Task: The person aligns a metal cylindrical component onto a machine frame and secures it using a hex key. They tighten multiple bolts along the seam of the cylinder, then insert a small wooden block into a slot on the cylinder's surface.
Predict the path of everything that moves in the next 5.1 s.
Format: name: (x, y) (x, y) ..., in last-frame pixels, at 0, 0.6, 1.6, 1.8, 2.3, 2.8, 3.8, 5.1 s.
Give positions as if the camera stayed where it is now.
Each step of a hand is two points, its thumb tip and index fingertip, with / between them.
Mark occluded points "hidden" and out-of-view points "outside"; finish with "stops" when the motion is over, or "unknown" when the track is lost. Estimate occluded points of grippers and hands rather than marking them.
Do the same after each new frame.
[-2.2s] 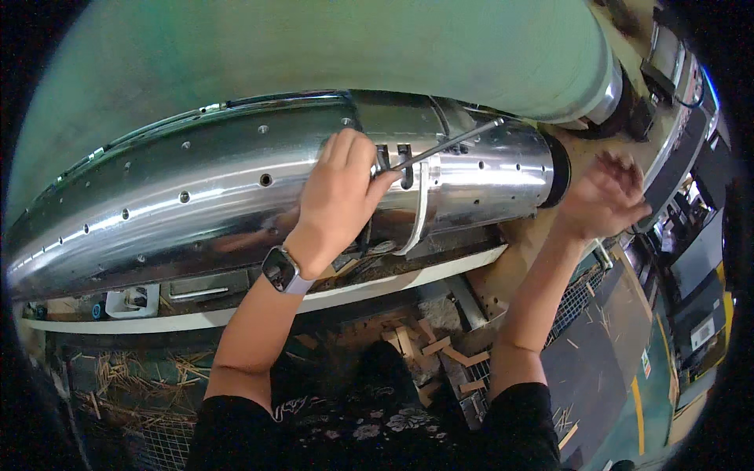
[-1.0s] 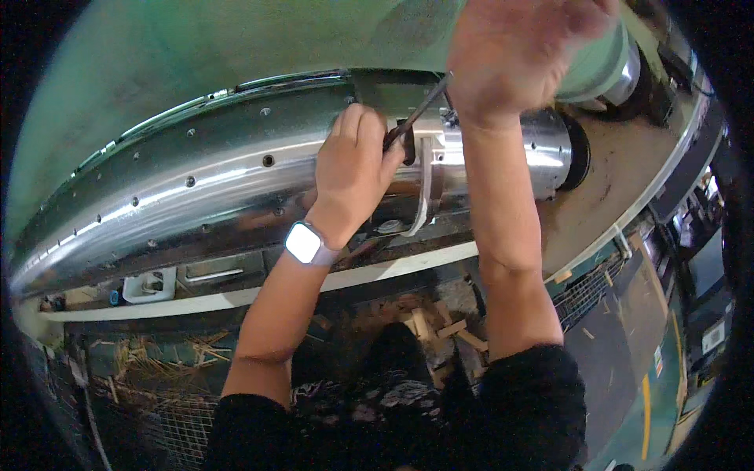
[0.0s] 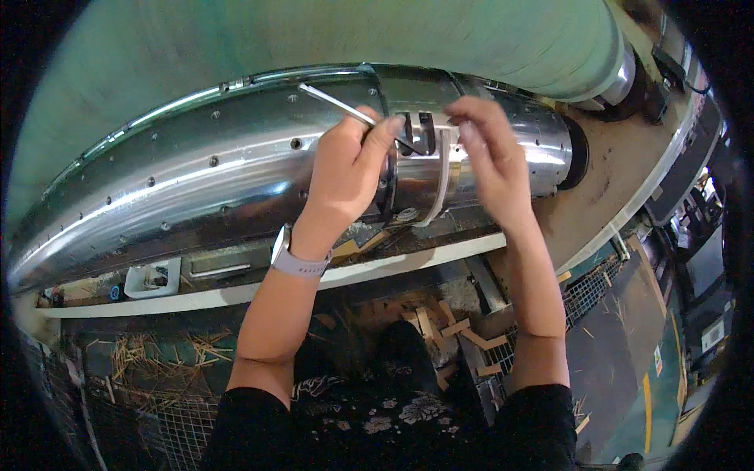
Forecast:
silver L-shaped hex key: (363, 118) (420, 175) (418, 181) (418, 179) (413, 175) (412, 176) (438, 184) (420, 182)
left hand: (398, 126)/(388, 140) (430, 174)/(433, 189) (424, 185)/(438, 193) (427, 184)/(438, 199) (421, 174)/(425, 185) (414, 167)/(430, 180) (436, 165)/(443, 178) (424, 165)/(439, 179)
right hand: (462, 131)/(453, 117) (436, 230)/(433, 221) (427, 212)/(418, 226) (423, 213)/(416, 224) (411, 210)/(419, 225) (416, 203)/(414, 217) (437, 191)/(427, 194) (422, 191)/(408, 199)

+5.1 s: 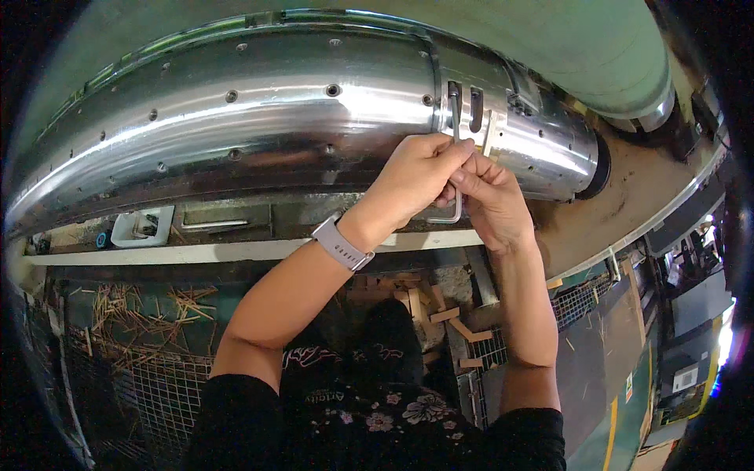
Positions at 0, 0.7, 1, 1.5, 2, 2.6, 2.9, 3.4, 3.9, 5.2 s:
left hand: (465, 142)/(476, 159) (464, 139)/(476, 157) (464, 137)/(477, 156) (469, 141)/(474, 167) (460, 199)/(440, 201) (459, 211)/(446, 213) (457, 208)/(458, 217) (461, 187)/(465, 200) (460, 189)/(464, 195) (454, 186)/(463, 185)
right hand: (459, 168)/(441, 174) (465, 166)/(449, 174) (466, 161)/(449, 168) (461, 168)/(447, 178) (456, 167)/(468, 186) (447, 168)/(454, 185) (461, 168)/(440, 175) (454, 165)/(446, 175) (452, 158)/(455, 169) (461, 163)/(442, 168)

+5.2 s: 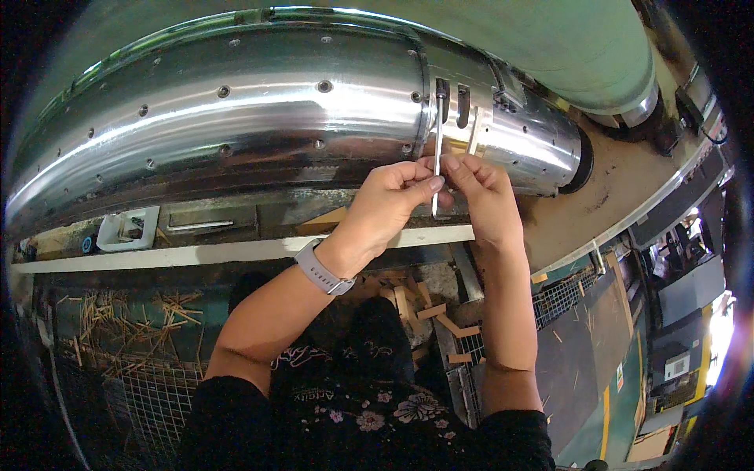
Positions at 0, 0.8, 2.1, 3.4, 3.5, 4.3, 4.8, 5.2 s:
silver L-shaped hex key: (437, 159) (447, 159) (459, 244) (462, 143) (465, 144) (468, 152) (468, 157) (469, 150)
left hand: (442, 181)/(450, 179) (445, 198)/(442, 199) (370, 242)/(371, 228) (448, 152)/(457, 154) (451, 153)/(457, 157) (468, 129)/(480, 142) (473, 137)/(479, 158) (468, 143)/(481, 161)
right hand: (448, 158)/(430, 164) (439, 156)/(450, 173) (448, 257)/(450, 263) (465, 154)/(461, 158) (467, 153)/(463, 156) (463, 187)/(485, 151) (480, 197)/(473, 170) (445, 217)/(465, 167)

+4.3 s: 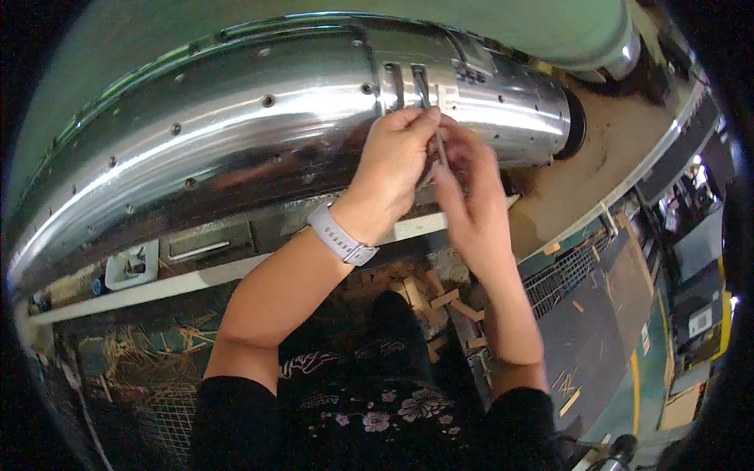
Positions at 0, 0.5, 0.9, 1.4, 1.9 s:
left hand: (433, 111)/(450, 122) (440, 119)/(453, 139) (435, 126)/(453, 142) stops
right hand: (437, 174)/(456, 131) (456, 183)/(445, 155) (423, 210)/(433, 154) (478, 168)/(519, 145) (446, 200)/(453, 197)

